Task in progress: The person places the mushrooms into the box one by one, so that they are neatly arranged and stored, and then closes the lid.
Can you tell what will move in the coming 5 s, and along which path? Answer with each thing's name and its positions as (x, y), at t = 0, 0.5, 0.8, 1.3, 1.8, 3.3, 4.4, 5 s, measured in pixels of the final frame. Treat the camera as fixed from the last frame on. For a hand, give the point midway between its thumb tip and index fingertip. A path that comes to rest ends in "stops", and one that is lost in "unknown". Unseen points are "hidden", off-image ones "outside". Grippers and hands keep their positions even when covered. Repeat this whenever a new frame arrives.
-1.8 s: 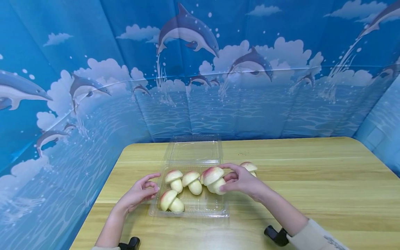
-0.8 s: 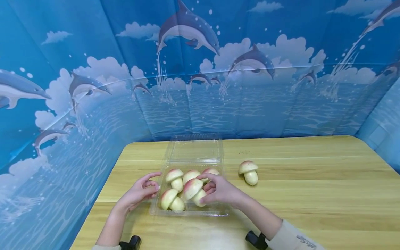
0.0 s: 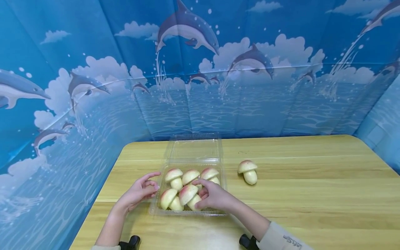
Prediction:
right hand: (199, 195) (200, 197) (201, 198) (201, 198) (202, 198) (212, 187) (248, 176) (259, 175)

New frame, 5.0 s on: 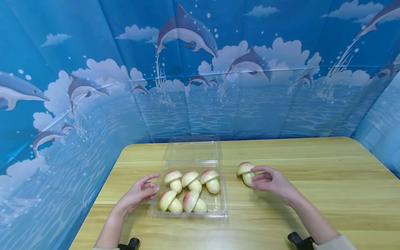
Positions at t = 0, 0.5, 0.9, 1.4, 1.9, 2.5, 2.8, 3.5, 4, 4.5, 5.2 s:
cream toy mushroom with pink cap: (247, 173) (247, 173) (247, 173) (247, 173) (247, 173) (246, 173) (245, 174) (239, 175) (227, 178) (215, 184) (210, 189)
right hand: (257, 177) (262, 174) (262, 174) (259, 170) (256, 170) (253, 171) (253, 171) (247, 172) (235, 176) (223, 182) (214, 186)

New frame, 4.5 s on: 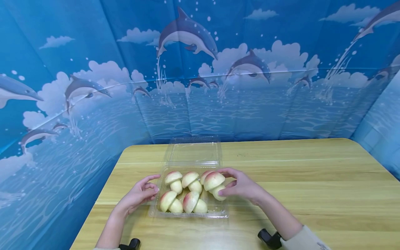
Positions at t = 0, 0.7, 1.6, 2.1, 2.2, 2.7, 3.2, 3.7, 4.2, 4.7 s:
cream toy mushroom with pink cap: (216, 185) (210, 190) (210, 195) stops
right hand: (223, 183) (214, 187) (215, 193) (216, 194) (217, 194) (219, 193) (221, 189) (224, 185) (226, 181) (227, 178)

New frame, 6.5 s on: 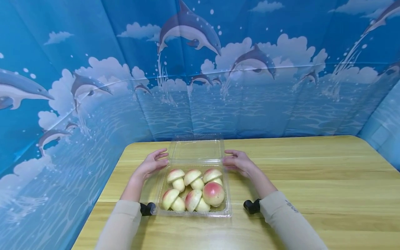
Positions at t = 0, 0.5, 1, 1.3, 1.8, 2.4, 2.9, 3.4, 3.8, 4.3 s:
clear plastic box lid: (196, 149) (196, 146) (196, 138) (195, 137) (194, 138) (191, 145) (190, 160) (190, 172) (191, 178) (192, 184)
left hand: (173, 156) (173, 156) (169, 155) (170, 156) (171, 157) (165, 155) (168, 159) (168, 164) (167, 167) (164, 177)
right hand: (230, 156) (231, 156) (231, 153) (231, 153) (230, 159) (231, 162) (232, 164) (230, 163) (232, 161) (236, 172)

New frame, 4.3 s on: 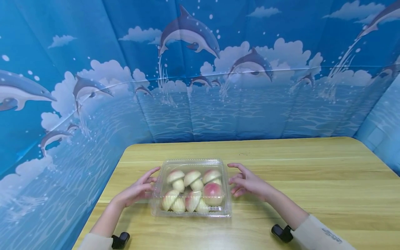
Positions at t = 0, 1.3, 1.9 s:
left hand: (164, 178) (164, 201) (164, 202)
right hand: (235, 172) (233, 199) (231, 204)

